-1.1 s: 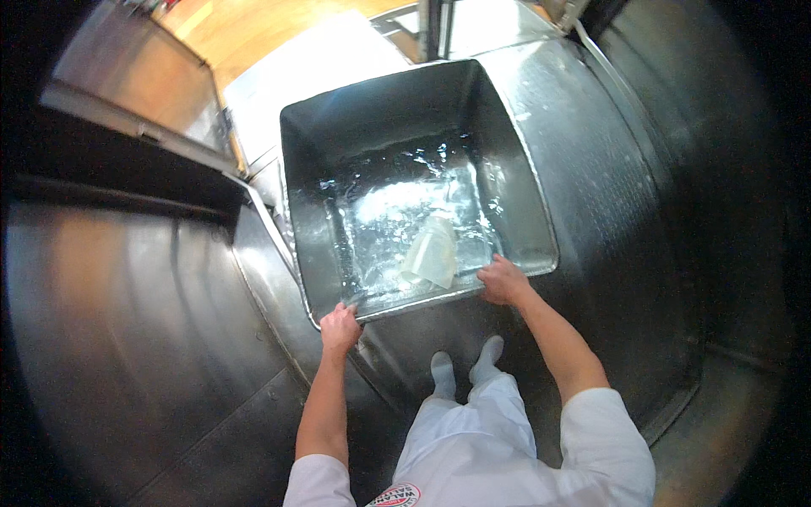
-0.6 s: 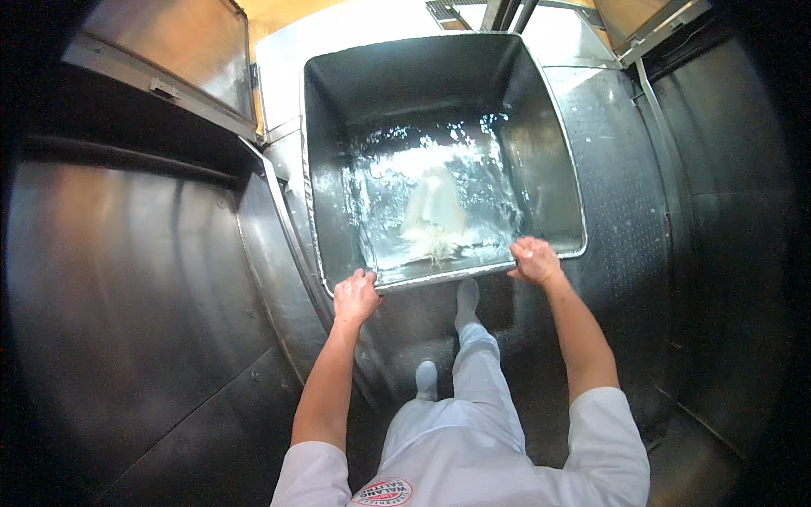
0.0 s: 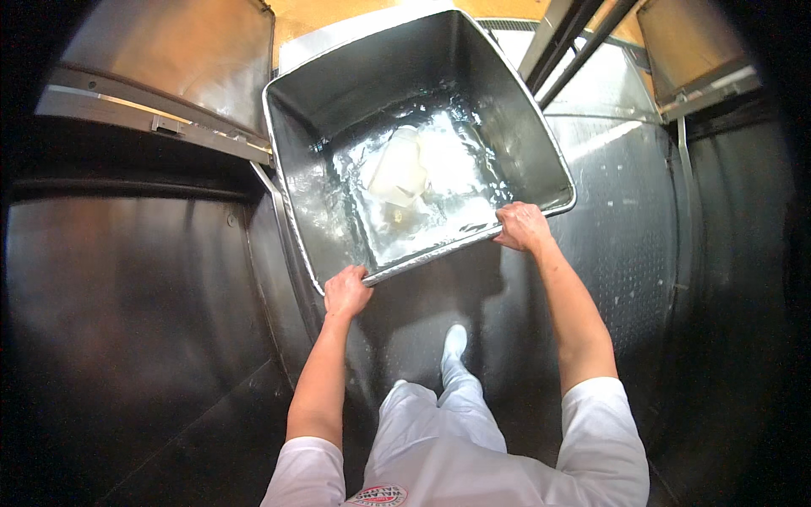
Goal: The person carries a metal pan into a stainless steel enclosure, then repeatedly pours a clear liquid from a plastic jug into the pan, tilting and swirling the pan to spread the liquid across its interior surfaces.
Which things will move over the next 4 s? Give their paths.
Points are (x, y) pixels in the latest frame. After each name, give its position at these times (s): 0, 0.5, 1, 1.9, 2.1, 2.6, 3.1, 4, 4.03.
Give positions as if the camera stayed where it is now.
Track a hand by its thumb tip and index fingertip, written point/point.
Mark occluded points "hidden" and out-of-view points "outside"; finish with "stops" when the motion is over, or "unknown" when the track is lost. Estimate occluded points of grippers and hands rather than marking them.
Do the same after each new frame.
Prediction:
large square stainless steel tub: (416, 155) (365, 83) (351, 17) outside outside outside outside outside outside
translucent plastic jug: (399, 169) (353, 105) (356, 28) outside outside outside outside outside outside
left hand: (369, 288)/(363, 277) (318, 227)/(311, 217) (292, 104)/(294, 103) (230, 45)/(234, 45) (217, 24)/(221, 25) outside outside outside outside
right hand: (499, 237)/(507, 222) (460, 176)/(468, 165) (416, 66)/(427, 62) (298, 2)/outside outside outside outside outside outside

